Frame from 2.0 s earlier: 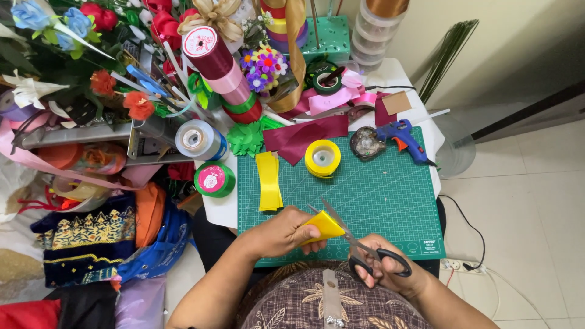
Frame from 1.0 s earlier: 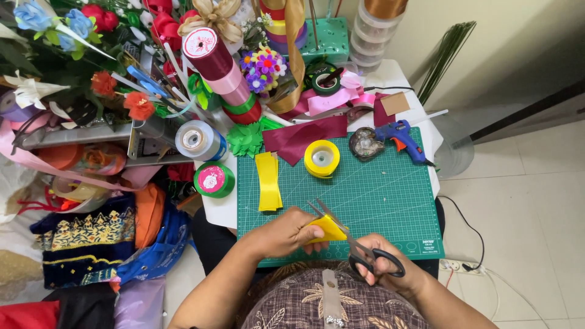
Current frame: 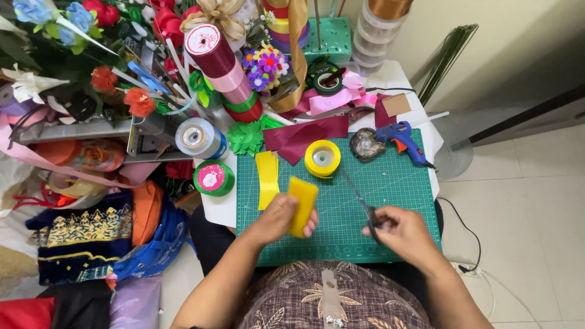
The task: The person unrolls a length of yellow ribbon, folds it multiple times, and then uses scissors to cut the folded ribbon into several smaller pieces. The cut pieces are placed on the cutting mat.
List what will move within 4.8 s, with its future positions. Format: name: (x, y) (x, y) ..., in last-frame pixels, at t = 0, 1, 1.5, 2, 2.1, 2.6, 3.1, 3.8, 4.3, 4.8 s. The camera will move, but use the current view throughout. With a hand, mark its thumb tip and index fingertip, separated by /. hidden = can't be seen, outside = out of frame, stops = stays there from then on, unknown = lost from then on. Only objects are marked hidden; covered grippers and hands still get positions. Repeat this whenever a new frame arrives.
folded yellow ribbon: (301, 207) (302, 180) (322, 214) (321, 217) (321, 217) (300, 199) (291, 201) (291, 199) (286, 194) (284, 193)
black-handled scissors: (365, 206) (337, 191) (337, 191) (337, 191) (337, 191) (357, 206) (361, 207) (361, 208) (342, 220) (325, 217)
left hand: (293, 198)/(315, 219) (277, 170)/(316, 168) (328, 224)/(328, 193) (332, 224)/(335, 227) (331, 223)/(335, 226) (303, 186)/(317, 196) (288, 188)/(301, 199) (283, 181)/(303, 201) (275, 175)/(299, 198) (271, 176)/(294, 202)
right hand: (363, 234)/(368, 223) (320, 196)/(323, 195) (337, 216)/(335, 211) (339, 214)/(336, 212) (340, 212)/(337, 211) (367, 225)/(374, 211) (374, 228)/(385, 224) (360, 233)/(352, 226) (370, 243)/(331, 256) (350, 244)/(316, 254)

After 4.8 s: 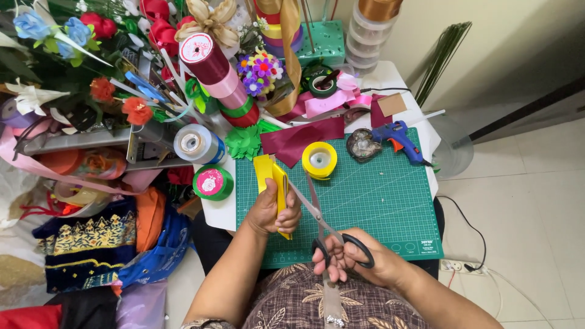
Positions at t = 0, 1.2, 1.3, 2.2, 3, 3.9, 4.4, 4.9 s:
folded yellow ribbon: (282, 197) (290, 207) (291, 208) (297, 212) (306, 217) (311, 220) (309, 218) (311, 224)
black-handled scissors: (321, 220) (336, 225) (335, 225) (336, 229) (343, 232) (344, 231) (343, 229) (342, 235)
left hand: (269, 180)/(292, 206) (288, 198)/(308, 217) (289, 198)/(310, 219) (295, 206)/(316, 225) (304, 216)/(319, 234) (312, 219)/(319, 240) (308, 217)/(317, 237) (310, 226)/(315, 244)
right hand: (346, 247)/(314, 257) (357, 243)/(338, 257) (357, 244)/(336, 257) (354, 253)/(328, 252) (377, 253)/(336, 262) (379, 253)/(344, 262) (374, 253)/(351, 262) (369, 257)/(351, 269)

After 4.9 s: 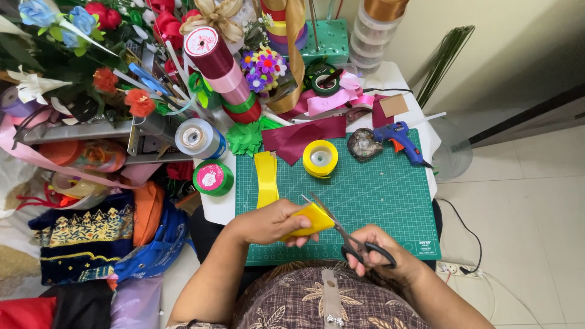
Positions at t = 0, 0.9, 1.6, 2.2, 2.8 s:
folded yellow ribbon: (312, 221) (316, 231) (305, 218) (287, 189) (306, 183)
black-handled scissors: (343, 232) (341, 233) (341, 216) (353, 198) (363, 199)
left hand: (311, 222)/(315, 240) (316, 228)/(318, 251) (307, 213)/(313, 239) (261, 168)/(307, 181) (291, 177)/(317, 187)
right hand: (369, 254)/(351, 267) (365, 254)/(344, 262) (353, 246)/(351, 248) (368, 216)/(370, 205) (316, 204)/(319, 192)

